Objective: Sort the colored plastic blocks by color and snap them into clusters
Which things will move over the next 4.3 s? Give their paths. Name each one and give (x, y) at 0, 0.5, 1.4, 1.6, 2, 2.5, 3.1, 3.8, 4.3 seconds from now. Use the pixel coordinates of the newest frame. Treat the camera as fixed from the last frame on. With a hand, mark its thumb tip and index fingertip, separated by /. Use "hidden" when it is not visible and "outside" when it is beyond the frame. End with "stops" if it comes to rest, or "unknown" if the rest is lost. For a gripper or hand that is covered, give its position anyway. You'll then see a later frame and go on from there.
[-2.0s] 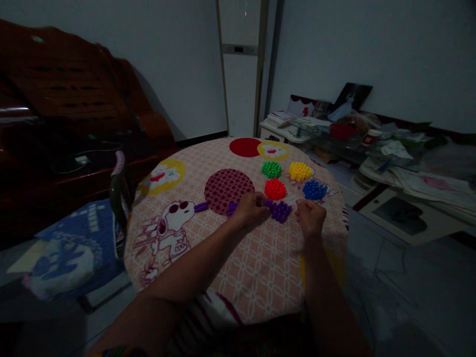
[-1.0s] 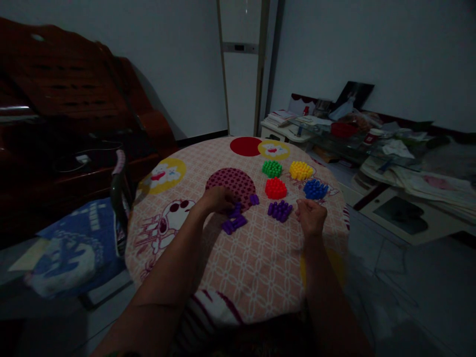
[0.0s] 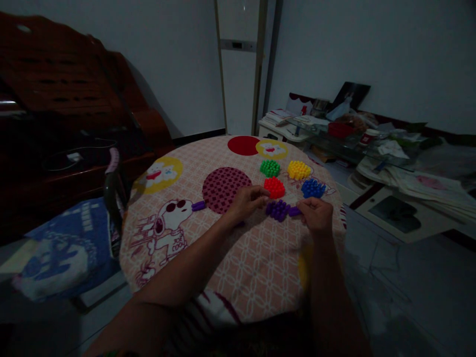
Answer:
purple block: (252, 199) (252, 199) (270, 206) (276, 209) hidden hidden hidden hidden hidden
purple block: (199, 206) (199, 206) (199, 206) (199, 206) (199, 206) (200, 204) (271, 205) hidden hidden
left hand: (269, 200)/(269, 198) (241, 186)/(242, 186) (268, 207)/(273, 207) (276, 214)/(279, 217) (268, 209)/(273, 209) (193, 210)/(197, 205) (266, 210)/(273, 208) (288, 220)/(287, 222) (235, 213)/(237, 213)

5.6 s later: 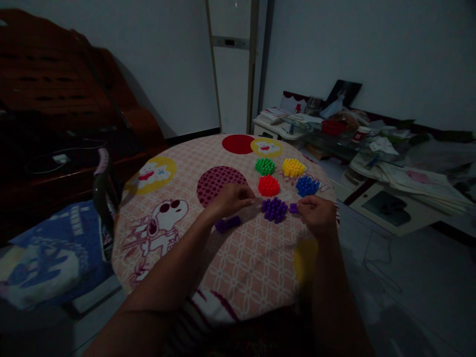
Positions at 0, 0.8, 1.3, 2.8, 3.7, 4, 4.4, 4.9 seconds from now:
purple block: (233, 222) (234, 220) (271, 202) hidden hidden hidden hidden hidden
purple block: (222, 226) (222, 226) hidden (222, 230) (288, 216) (285, 220) hidden hidden
left hand: (254, 204)/(252, 204) (246, 219)/(249, 215) (274, 207)/(269, 199) (224, 230)/(227, 223) (266, 203)/(262, 201) (261, 201)/(258, 200) (268, 232)/(270, 202) (274, 229)/(274, 198)
right hand: (296, 205)/(296, 207) (294, 202)/(293, 212) (279, 205)/(278, 209) (297, 200)/(298, 207) (292, 218)/(290, 219) (292, 222)/(288, 222) (291, 227)/(288, 209) (283, 226)/(279, 201)

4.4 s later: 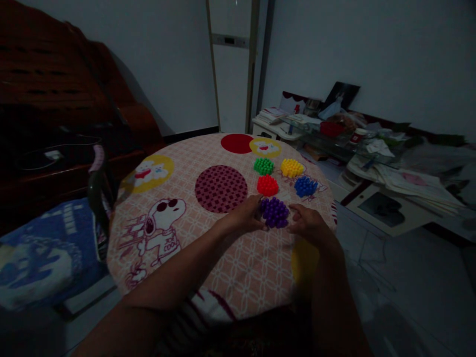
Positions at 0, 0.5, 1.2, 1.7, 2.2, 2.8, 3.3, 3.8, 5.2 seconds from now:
purple block cluster: (274, 212) (276, 211) (270, 202) (208, 188) (206, 187) hidden hidden hidden hidden
red block cluster: (267, 185) (267, 185) (267, 185) (221, 173) (210, 166) (210, 166) hidden hidden hidden
blue block cluster: (305, 186) (305, 186) (302, 187) (232, 194) (226, 202) (226, 202) hidden hidden hidden
green block cluster: (263, 166) (263, 166) (263, 166) (263, 166) (263, 166) (235, 178) hidden hidden hidden
yellow block cluster: (292, 169) (292, 169) (292, 169) (292, 169) (271, 175) (247, 184) hidden hidden hidden
left hand: (266, 232)/(269, 202) (272, 229)/(273, 198) (283, 230)/(285, 221) (204, 179)/(204, 173) (202, 177)/(203, 174) (201, 175)/(201, 171) (190, 163)/(181, 158) (214, 162)/(214, 159) (194, 175)/(197, 175)
right hand: (289, 227)/(286, 209) (282, 226)/(278, 201) (299, 181)/(305, 178) (225, 194)/(219, 178) unknown

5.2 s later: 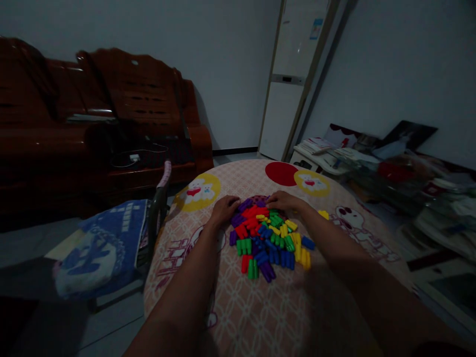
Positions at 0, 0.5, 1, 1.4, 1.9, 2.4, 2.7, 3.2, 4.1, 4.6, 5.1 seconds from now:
yellow block: hidden (327, 217) (327, 217) (327, 217) (320, 219) (314, 220) (310, 225) (331, 218) (325, 214) stops
yellow block: hidden hidden hidden hidden (303, 235) (303, 235) (303, 235) (303, 235) (303, 235) (309, 223) (319, 218)
left hand: (239, 201)/(241, 201) (249, 223)/(243, 201) unknown
right hand: (267, 207)/(268, 208) (330, 228)/(329, 221) (287, 219)/(284, 208) (309, 213)/(302, 205) (317, 214)/(312, 211) (313, 222)/(307, 213) (309, 232)/(301, 217) (330, 217)/(327, 220) (312, 227)/(306, 223) (315, 225)/(314, 222) (325, 221)/(322, 215)

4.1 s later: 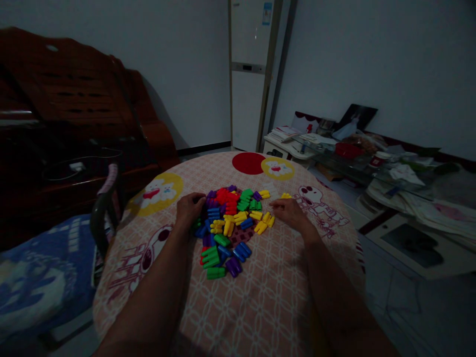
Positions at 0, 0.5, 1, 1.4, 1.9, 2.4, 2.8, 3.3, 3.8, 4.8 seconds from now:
yellow block: (269, 219) (273, 206) (283, 201) (284, 199) (285, 201) (285, 201) hidden hidden hidden hidden
yellow block: (265, 194) (265, 194) (265, 194) (265, 194) (266, 200) (268, 207) (277, 207) (283, 203) (284, 204) hidden
yellow block: (256, 215) (256, 215) (256, 215) (256, 215) (256, 215) (256, 215) (256, 215) (256, 215) (255, 215) (280, 209)
right hand: (275, 210)/(270, 208) (278, 208)/(277, 205) (288, 202)/(285, 198) (288, 198)/(286, 196) (264, 202)/(258, 191) (268, 210)/(265, 205) (283, 208)/(277, 205) (291, 205)/(285, 205) (256, 219)/(254, 216) (284, 211)/(276, 203)

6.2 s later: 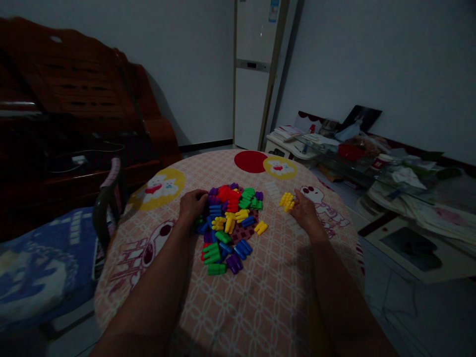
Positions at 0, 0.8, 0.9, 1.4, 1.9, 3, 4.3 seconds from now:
yellow block: (260, 227) (260, 229) (261, 230) (265, 226) (302, 202) (294, 202) hidden
yellow block: (242, 214) (242, 214) (242, 214) (242, 214) (242, 214) (242, 214) (273, 203)
right hand: (292, 210)/(290, 192) (261, 235)/(256, 227) (262, 235)/(257, 227) (261, 230)/(262, 228) (301, 195)/(304, 196) (297, 195)/(294, 194) (275, 203)/(270, 203)

